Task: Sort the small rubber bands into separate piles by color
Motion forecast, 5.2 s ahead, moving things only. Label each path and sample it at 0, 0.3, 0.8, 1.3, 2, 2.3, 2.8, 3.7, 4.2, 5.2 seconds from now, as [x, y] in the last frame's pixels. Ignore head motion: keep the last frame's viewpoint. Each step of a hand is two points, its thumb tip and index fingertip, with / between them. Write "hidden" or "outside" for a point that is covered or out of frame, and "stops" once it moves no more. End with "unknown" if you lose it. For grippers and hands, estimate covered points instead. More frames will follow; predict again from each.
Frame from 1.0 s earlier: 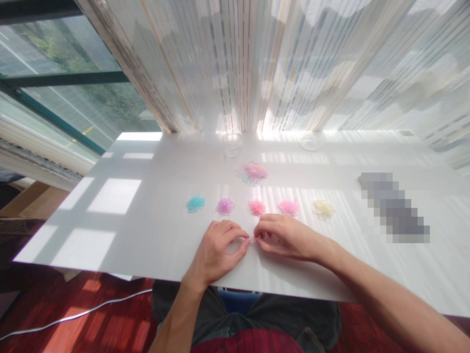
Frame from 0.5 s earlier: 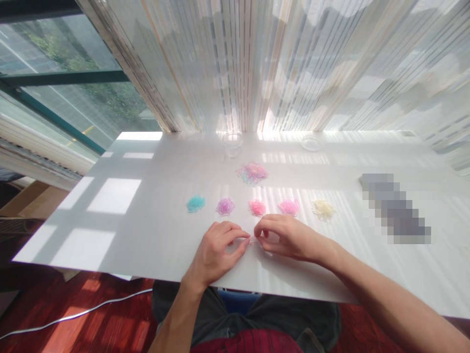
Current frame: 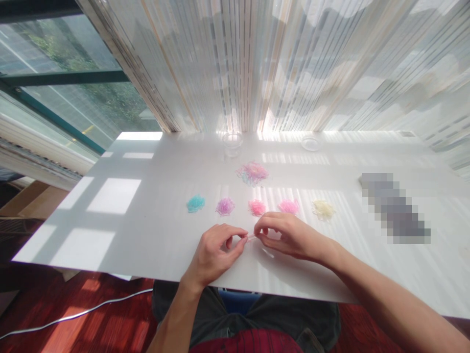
light pink rubber band: hidden hidden [257, 233] [296, 197] [297, 203] [297, 205] [296, 205] hidden hidden hidden
right hand: [261, 236]/[259, 239] [259, 236]/[254, 236] [259, 234]/[259, 237] [301, 197]/[300, 202] [303, 204]/[300, 209] [303, 204]/[301, 211] [302, 203]/[301, 211] [265, 236]/[262, 225] [254, 237]/[252, 237] [258, 234]/[255, 237]

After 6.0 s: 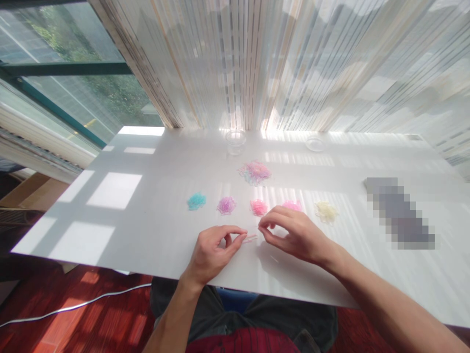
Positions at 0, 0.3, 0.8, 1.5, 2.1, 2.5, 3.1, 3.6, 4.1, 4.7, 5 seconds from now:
coral pink rubber band: [258, 229] [268, 207] [264, 207] [261, 207] hidden hidden hidden hidden hidden hidden hidden
coral pink rubber band: hidden hidden hidden hidden hidden hidden hidden hidden [254, 234] [268, 209] [271, 207]
right hand: [265, 227]/[262, 230] [274, 207]/[272, 211] [270, 209]/[267, 212] [269, 213]/[263, 211] [260, 240]/[257, 239] [260, 239]/[257, 239] [261, 238]/[256, 239] [260, 235]/[258, 237] [259, 235]/[256, 236] [273, 211]/[273, 215] [276, 208]/[276, 212]

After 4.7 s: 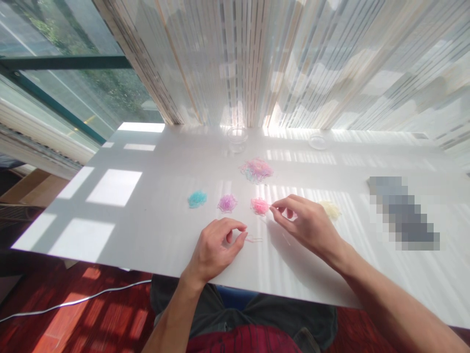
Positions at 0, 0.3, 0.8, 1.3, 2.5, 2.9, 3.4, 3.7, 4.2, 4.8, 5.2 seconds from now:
left hand: [243, 232]/[244, 231] [243, 232]/[245, 232] [244, 233]/[246, 233] [244, 232]/[246, 234] [238, 228]/[246, 227] [242, 240]/[246, 235] [242, 237]/[245, 237] [242, 237]/[244, 241] [241, 237]/[246, 236] [251, 238]/[255, 238] [249, 237]/[252, 236]
right hand: [274, 210]/[274, 213] [277, 206]/[277, 211] [270, 207]/[270, 211] [270, 205]/[270, 209] [268, 225]/[265, 227] [259, 241]/[256, 244] [258, 242]/[256, 236] [256, 241]/[250, 237] [263, 239]/[255, 236] [264, 241]/[257, 239] [266, 242]/[262, 234]

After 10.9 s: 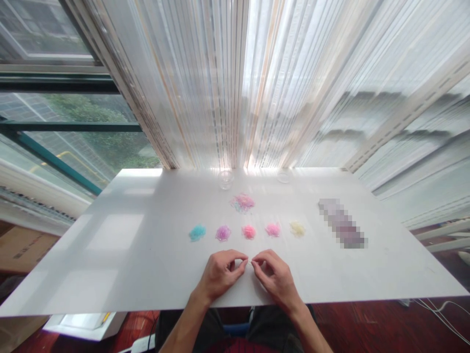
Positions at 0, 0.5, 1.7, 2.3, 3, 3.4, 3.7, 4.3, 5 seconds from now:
yellow rubber band: hidden [254, 260] [302, 229] hidden hidden hidden hidden hidden hidden
left hand: [245, 262]/[248, 262] [245, 261]/[247, 263] [244, 259]/[245, 261] [237, 251]/[242, 253] [243, 263]/[244, 260] [243, 264]/[244, 265] [243, 265]/[244, 263] [241, 264]/[244, 263] [243, 265]/[242, 267]
right hand: [256, 262]/[253, 265] [257, 260]/[255, 265] [304, 228]/[303, 230] [287, 248]/[284, 246] [258, 262]/[256, 267] [251, 265]/[249, 264] stops

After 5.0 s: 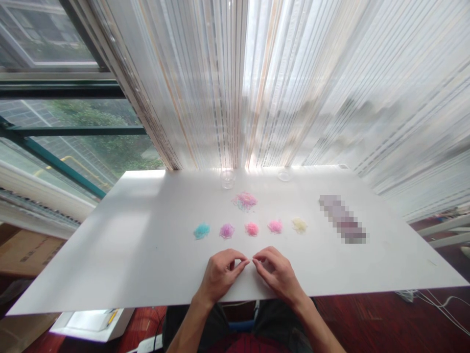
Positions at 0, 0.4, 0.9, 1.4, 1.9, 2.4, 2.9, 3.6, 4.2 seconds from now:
yellow rubber band: [253, 259] [295, 230] [302, 221] hidden hidden hidden hidden hidden hidden
right hand: [256, 259]/[253, 262] [298, 232]/[297, 234] [303, 220]/[304, 221] [264, 261]/[260, 259] [252, 260]/[250, 259] [258, 254]/[254, 258] stops

